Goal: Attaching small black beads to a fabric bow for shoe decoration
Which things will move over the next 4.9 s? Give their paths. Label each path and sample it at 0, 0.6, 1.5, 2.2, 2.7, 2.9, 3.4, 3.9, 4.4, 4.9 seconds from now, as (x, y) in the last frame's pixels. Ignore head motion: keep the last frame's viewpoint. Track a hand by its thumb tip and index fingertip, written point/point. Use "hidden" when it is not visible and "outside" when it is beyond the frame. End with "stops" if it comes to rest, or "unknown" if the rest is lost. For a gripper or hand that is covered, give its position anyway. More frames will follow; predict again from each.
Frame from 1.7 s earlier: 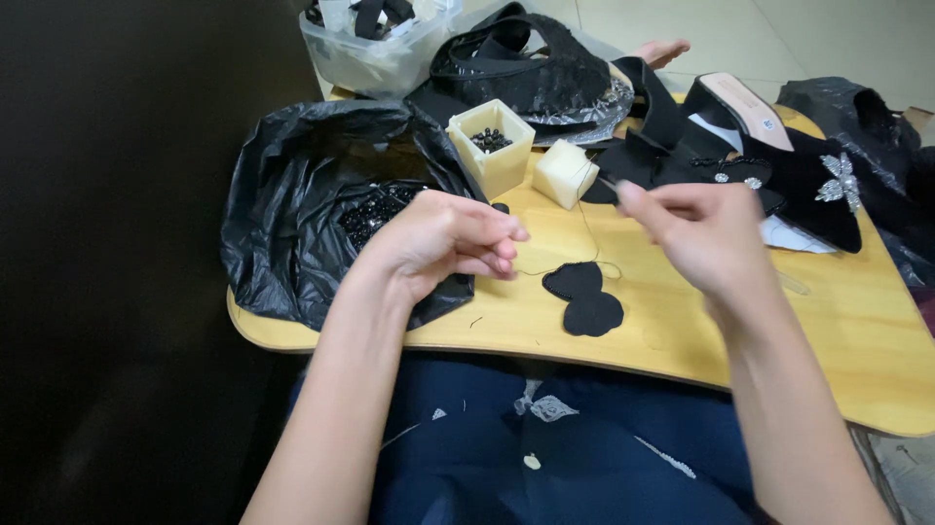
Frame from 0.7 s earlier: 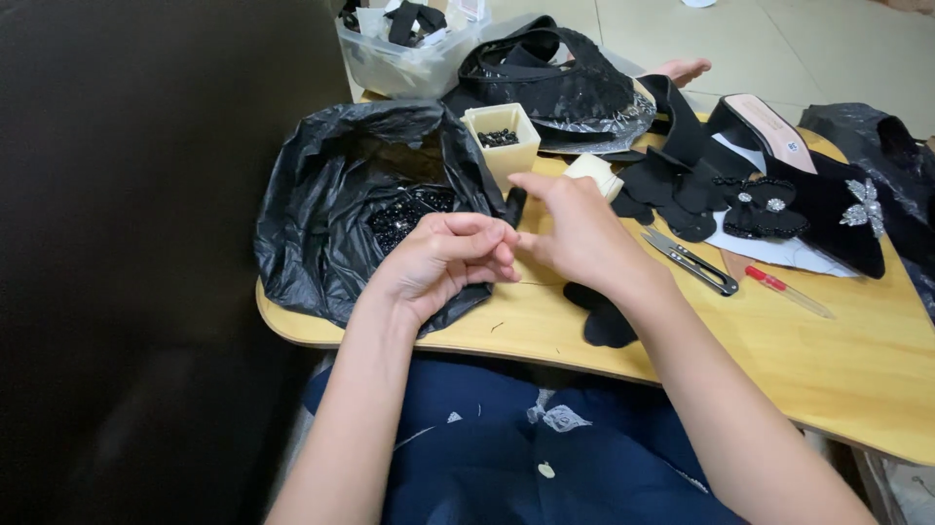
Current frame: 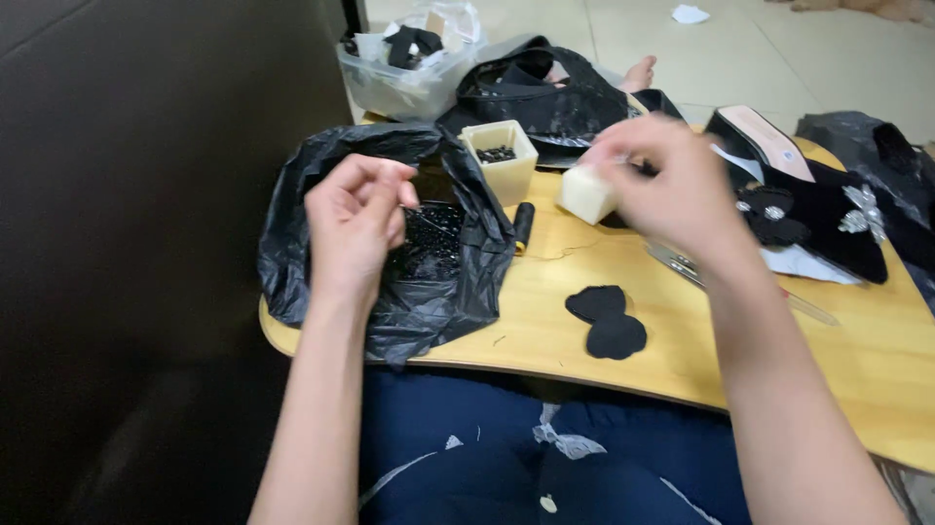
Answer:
white wax cube: (587, 193) (590, 192) (611, 193) (601, 192) (620, 190) stops
length of black thread: (504, 168) (540, 250) (550, 249) (555, 249) (525, 199) (543, 191) (591, 170) (554, 275) (552, 247) (566, 240)
left hand: (392, 167)/(406, 166) (391, 189)/(404, 190) (392, 194)/(407, 197) (392, 192)/(406, 194) (377, 181)/(389, 180) (350, 159)/(362, 160) (373, 172)/(384, 165) (520, 208)/(507, 147) (561, 232)/(563, 169) (546, 227)/(554, 235)
right hand: (601, 168)/(593, 164) (609, 196)/(621, 207) (634, 234)/(634, 211) (642, 222)/(622, 215) (673, 179)/(669, 182) (834, 138)/(830, 155) (888, 160)/(875, 167) (613, 198)/(603, 189) (578, 229)/(568, 218) (584, 233)/(586, 249)

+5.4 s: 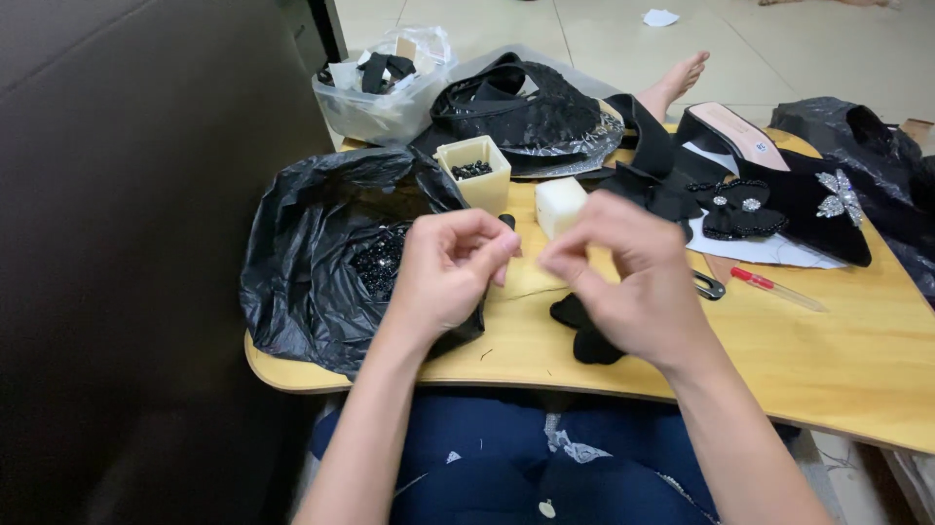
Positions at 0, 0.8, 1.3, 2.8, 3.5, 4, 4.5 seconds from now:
length of black thread: (526, 277) (570, 260) (560, 253) (741, 288) (615, 205) (591, 198) (566, 273)
left hand: (510, 242)/(522, 250) (575, 242)/(566, 225) (571, 247)/(565, 233) (353, 218)/(353, 214) (490, 192)/(505, 218) (392, 205)/(406, 230) (566, 243)/(575, 259)
right hand: (536, 254)/(542, 263) (572, 231)/(571, 236) (567, 240)/(564, 250) (921, 164)/(913, 169) (811, 146)/(796, 153) (795, 195)/(787, 198) (561, 254)/(560, 237)

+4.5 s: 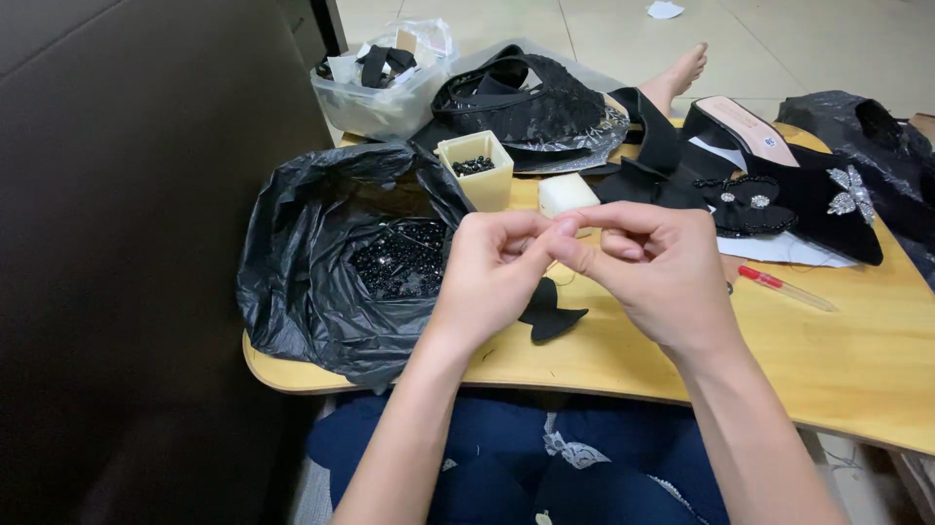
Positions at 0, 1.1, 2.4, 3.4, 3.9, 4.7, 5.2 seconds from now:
length of black thread: (564, 262) (586, 262) (596, 265) (596, 266) stops
left hand: (564, 231)/(573, 248) (535, 223)/(540, 245) (565, 249)/(566, 250) (551, 247)/(563, 252) (543, 230)/(558, 229) (590, 265)/(588, 255) (577, 263)/(578, 257)
right hand: (559, 243)/(558, 225) (596, 222)/(595, 229) (622, 207)/(613, 213) (625, 212)/(618, 218) (639, 205)/(631, 211) (631, 205)/(622, 213) (629, 212)/(620, 218)

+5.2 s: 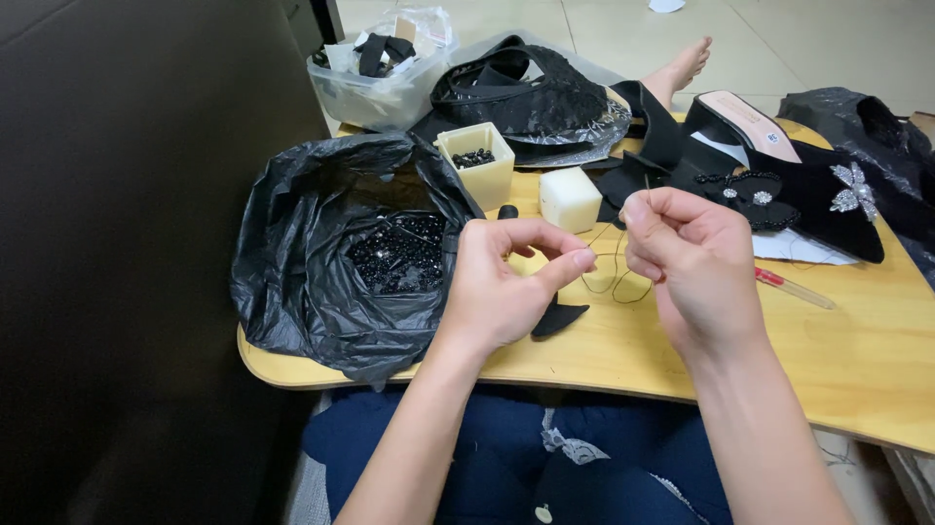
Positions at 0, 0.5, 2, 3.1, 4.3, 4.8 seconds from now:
metal thread snips with black handle: hidden hidden (670, 235) (589, 232) (592, 235) (666, 228)
length of black thread: (608, 262) (573, 220) (623, 253) (590, 279) (586, 268) (608, 272)
left hand: (582, 261)/(583, 255) (503, 218)/(507, 223) (559, 238)/(551, 224) (564, 222)/(571, 224) (570, 225)/(579, 231) (553, 224)/(569, 231)
right hand: (635, 210)/(625, 216) (618, 217)/(607, 232) (688, 228)/(678, 234) (591, 225)/(579, 245) (587, 227)/(580, 246) (652, 206)/(659, 196)

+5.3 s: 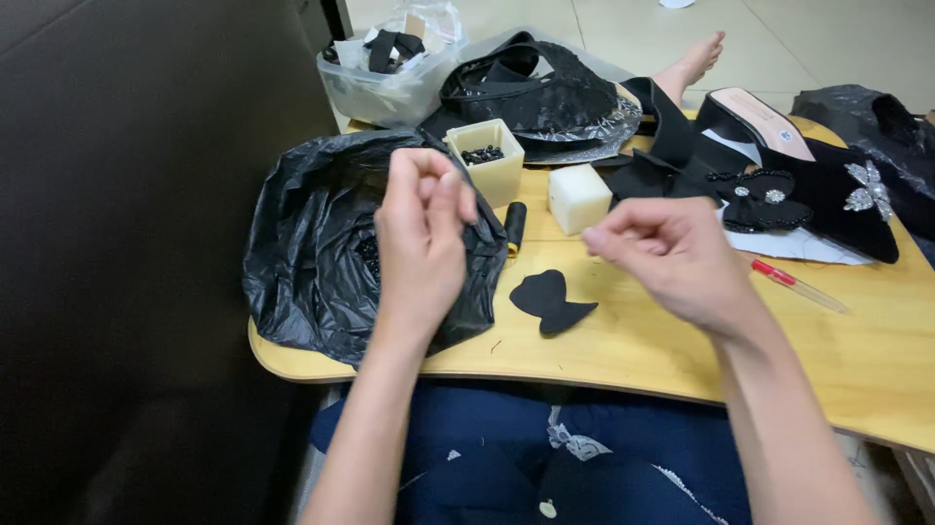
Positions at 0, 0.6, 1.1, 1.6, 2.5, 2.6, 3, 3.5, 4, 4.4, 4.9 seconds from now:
length of black thread: (533, 213) (527, 208) (532, 214) (558, 217) (571, 240) stops
left hand: (450, 175)/(457, 178) (340, 199)/(346, 195) (319, 209)/(323, 207) stops
right hand: (588, 238)/(584, 252) (696, 183)/(698, 176) (765, 150)/(759, 161) (776, 161)/(755, 183) (778, 160)/(760, 193) (773, 159)/(761, 190) (763, 156)/(745, 183) (743, 161)/(738, 185) (741, 163)/(732, 189) stops

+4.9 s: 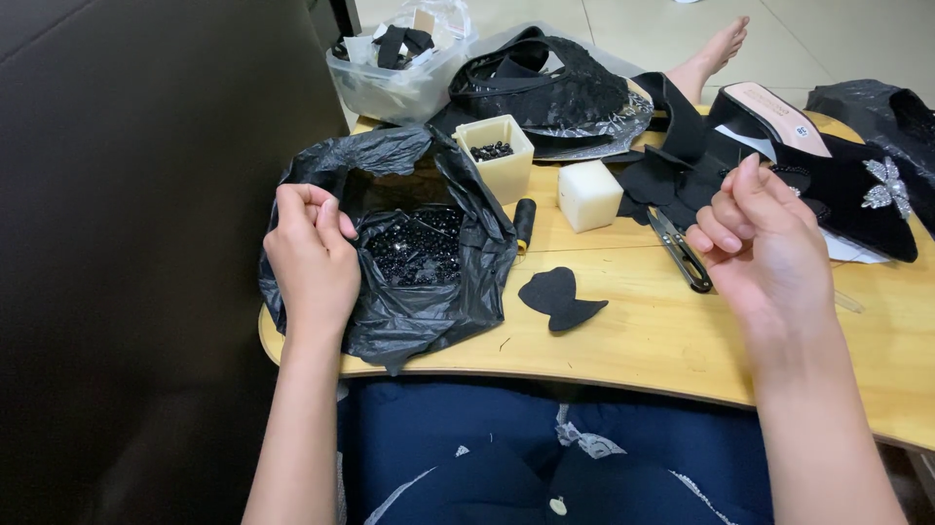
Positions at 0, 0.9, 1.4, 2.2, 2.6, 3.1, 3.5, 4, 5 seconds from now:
black fabric bow: (560, 298) (560, 298) (560, 298) (560, 298) (570, 309) (582, 225) (556, 204) (538, 191) (570, 259)
length of black thread: (577, 245) (577, 246) (578, 248) (593, 264) (619, 268) (632, 278) (590, 272) (561, 267) (606, 275)
thin sewing needle: hidden hidden (732, 161) (709, 170) (698, 174) hidden hidden hidden (636, 218)
left hand: (324, 207)/(328, 208) (324, 207)/(327, 208) (326, 204)/(330, 206) (442, 210)/(453, 194) (595, 355)/(562, 296) (569, 211)/(572, 212) (537, 188)/(538, 192) (517, 185)/(516, 192) (593, 249)/(579, 238)
right hand: (750, 160)/(741, 184) (749, 158)/(738, 185) (747, 158)/(734, 188) (710, 174)/(707, 201) (708, 178)/(702, 202) (678, 195)/(648, 204) (602, 233)/(602, 221) (578, 227)/(578, 218) (608, 234)/(608, 234)

